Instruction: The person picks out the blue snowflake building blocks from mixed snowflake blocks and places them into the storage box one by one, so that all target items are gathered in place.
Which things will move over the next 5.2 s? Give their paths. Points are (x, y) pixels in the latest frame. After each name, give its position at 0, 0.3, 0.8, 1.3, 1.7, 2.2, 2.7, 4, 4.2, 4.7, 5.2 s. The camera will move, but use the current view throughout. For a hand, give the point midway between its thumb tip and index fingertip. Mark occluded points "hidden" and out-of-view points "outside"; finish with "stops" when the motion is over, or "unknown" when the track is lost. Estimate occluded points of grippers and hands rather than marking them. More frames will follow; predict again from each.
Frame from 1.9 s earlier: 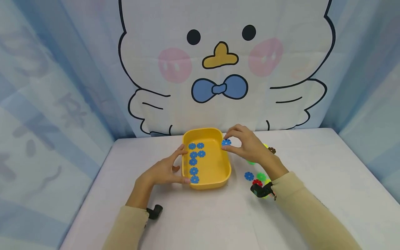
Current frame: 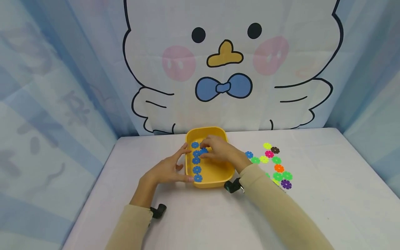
blue snowflake block: (204, 151) (204, 153) (205, 157) stops
blue snowflake block: (249, 155) (249, 155) (249, 155) (249, 155) (249, 155) hidden hidden (249, 154) (248, 154) (248, 154) (243, 149)
right hand: (201, 153) (201, 156) (202, 160) (201, 159) (209, 150) (227, 142) (238, 143) (248, 153) (248, 154) (246, 155) (241, 151)

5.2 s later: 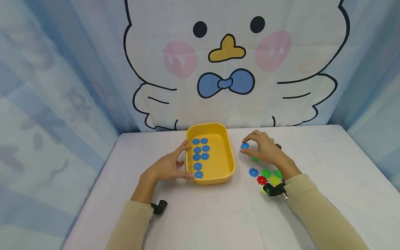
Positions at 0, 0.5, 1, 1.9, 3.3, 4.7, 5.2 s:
blue snowflake block: (245, 146) (236, 142) (225, 142) (207, 149) (206, 162) stops
right hand: (243, 148) (234, 145) (222, 144) (206, 152) (203, 164) (227, 149) (239, 152)

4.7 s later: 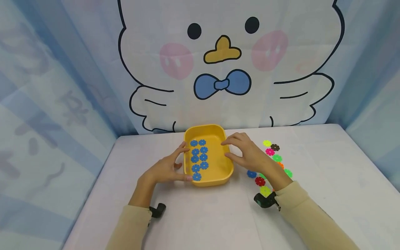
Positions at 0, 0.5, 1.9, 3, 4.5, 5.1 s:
blue snowflake block: (252, 174) (252, 174) (251, 173) (252, 173) (249, 166) (244, 159)
right hand: (224, 150) (237, 153) (250, 167) (250, 174) (246, 171) (241, 164)

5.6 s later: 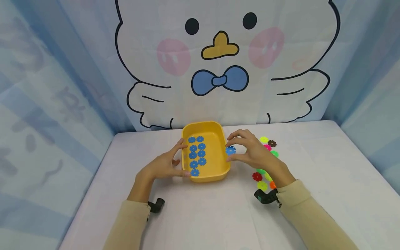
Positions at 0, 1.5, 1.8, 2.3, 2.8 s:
blue snowflake block: (231, 150) (204, 157) (203, 160) (204, 167) (204, 170)
right hand: (227, 155) (201, 160) (201, 163) (202, 172) (201, 173)

